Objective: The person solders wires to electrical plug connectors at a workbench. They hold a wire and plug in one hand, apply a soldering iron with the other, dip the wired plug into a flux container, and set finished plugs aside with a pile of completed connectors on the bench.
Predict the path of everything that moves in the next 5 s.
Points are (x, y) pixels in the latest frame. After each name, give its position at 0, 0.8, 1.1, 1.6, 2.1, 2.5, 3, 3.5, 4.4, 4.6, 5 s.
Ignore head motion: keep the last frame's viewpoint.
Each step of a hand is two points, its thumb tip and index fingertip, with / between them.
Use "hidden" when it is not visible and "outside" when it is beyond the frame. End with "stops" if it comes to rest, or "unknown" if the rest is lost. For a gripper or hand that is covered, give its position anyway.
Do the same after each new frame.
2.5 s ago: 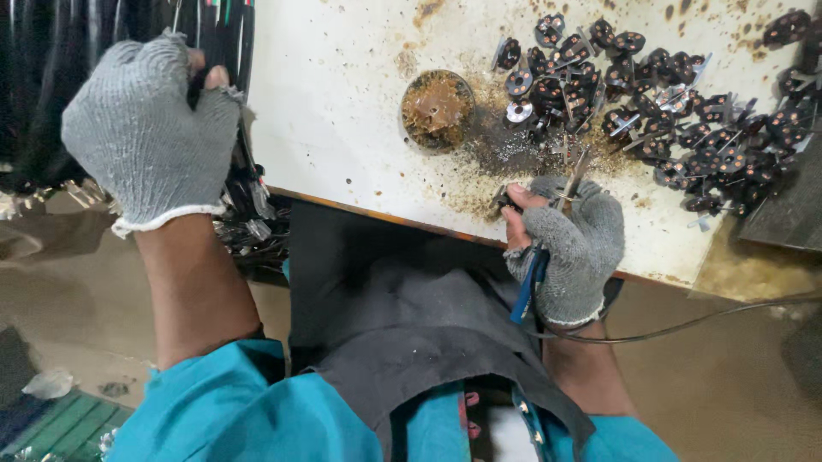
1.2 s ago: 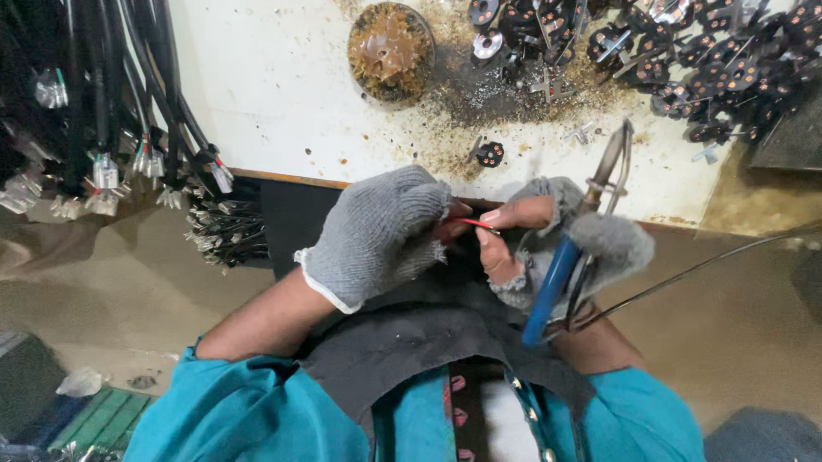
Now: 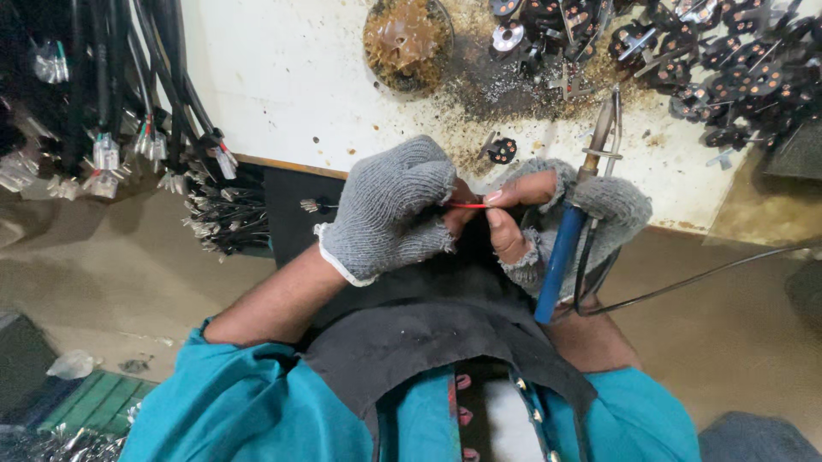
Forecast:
blue-handled soldering iron: (578, 208) (598, 200) (586, 204) (578, 198) (537, 200) (550, 237) (541, 246) (534, 260) (523, 265) (537, 264) (535, 267)
black cable with red and green wires: (460, 205) (318, 82) (316, 77) (331, 73) (363, 173) (451, 180) (465, 174) (467, 179) (471, 182) stops
round black plug connector: (501, 150) (501, 150) (503, 155) (503, 153) (478, 160) stops
left hand: (461, 223)/(458, 201) (348, 85)/(329, 95) (350, 69)/(328, 83) (363, 73)/(336, 82) (394, 174)/(378, 171) (434, 204)/(452, 171) (455, 187)/(444, 176) (462, 191)/(445, 174) (462, 196)/(449, 174) (462, 197)/(451, 173) (462, 204)/(458, 165)
right hand: (490, 212)/(525, 199) (528, 161)/(533, 158) (526, 172)/(532, 171) (519, 169)/(530, 155) (466, 184)/(499, 166) (506, 262)/(531, 205) (497, 260)/(516, 215) (497, 254)/(506, 233) (492, 240)/(510, 255) (503, 242)/(525, 231) (496, 259)/(511, 240)

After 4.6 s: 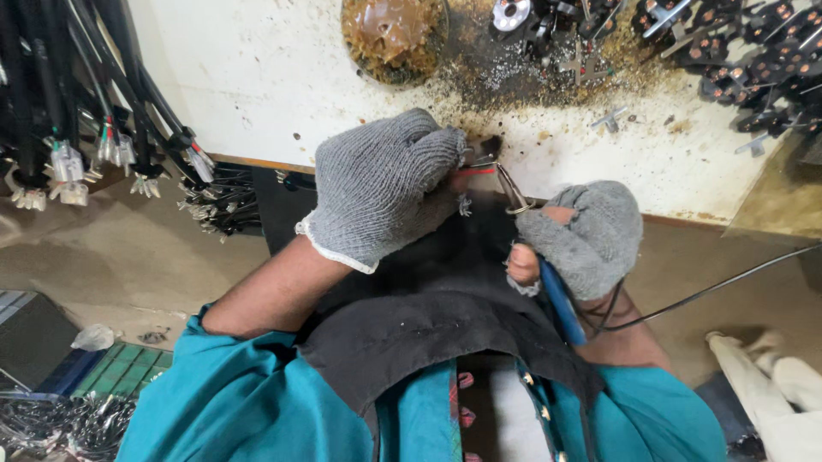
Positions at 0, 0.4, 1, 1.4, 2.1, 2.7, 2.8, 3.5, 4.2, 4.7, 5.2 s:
blue-handled soldering iron: (542, 257) (539, 259) (537, 267) (537, 265) (538, 264) (600, 191) (599, 191) (620, 204) (592, 204) (590, 224) (634, 198)
black cable with red and green wires: (471, 171) (472, 175) (472, 176) (474, 176) (470, 176) (472, 175) (472, 175) (470, 167) (481, 204) (473, 210) (309, 105)
round black plug connector: (482, 153) (482, 153) (482, 153) (482, 153) (482, 153) (482, 153) (482, 153) (486, 149) (490, 149) (486, 146) (296, 5)
left hand: (461, 187)/(449, 162) (462, 194)/(457, 154) (468, 189)/(464, 148) (462, 195)/(462, 152) (470, 183)/(463, 146) (461, 186)/(457, 151) (462, 189)/(460, 152) (459, 185)/(458, 165) (463, 227)/(469, 196) (459, 227)/(458, 189) (351, 93)/(321, 109)
right hand: (506, 233)/(530, 220) (499, 249)/(515, 230) (515, 233)/(538, 244) (514, 245)/(523, 238) (508, 243)/(518, 236) (544, 186)/(585, 171) (526, 188)/(588, 167) (528, 182)/(529, 145) (491, 215)/(488, 200) (500, 218)/(510, 205) (537, 177)/(555, 171)

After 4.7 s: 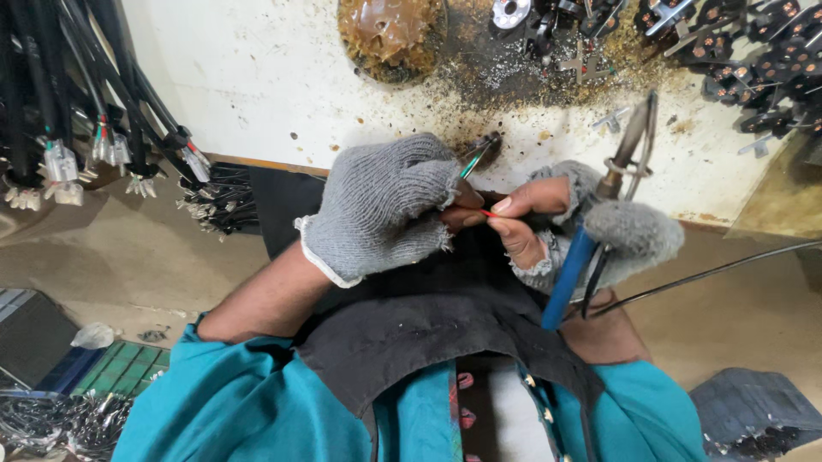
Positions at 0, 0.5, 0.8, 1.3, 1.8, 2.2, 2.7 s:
blue-handled soldering iron: (591, 225) (635, 198) (628, 208) (616, 201) (588, 220) (567, 219) (542, 186)
black cable with red and green wires: (473, 210) (307, 104) (301, 64) (299, 54) (378, 211) (454, 216) (452, 157)
round black plug connector: (485, 146) (301, 2) outside outside (422, 167) (487, 180) (466, 148)
left hand: (458, 228)/(458, 189) (349, 92)/(319, 108) (339, 52)/(316, 69) (331, 38)/(308, 56) (401, 232)/(372, 218) (457, 245)/(444, 227) (443, 180)/(431, 156)
right hand: (500, 218)/(510, 205) (538, 177)/(556, 171) (532, 171)/(553, 170) (527, 162)/(543, 162) (494, 177)/(518, 156) (486, 190)/(497, 170) (475, 166)/(490, 155)

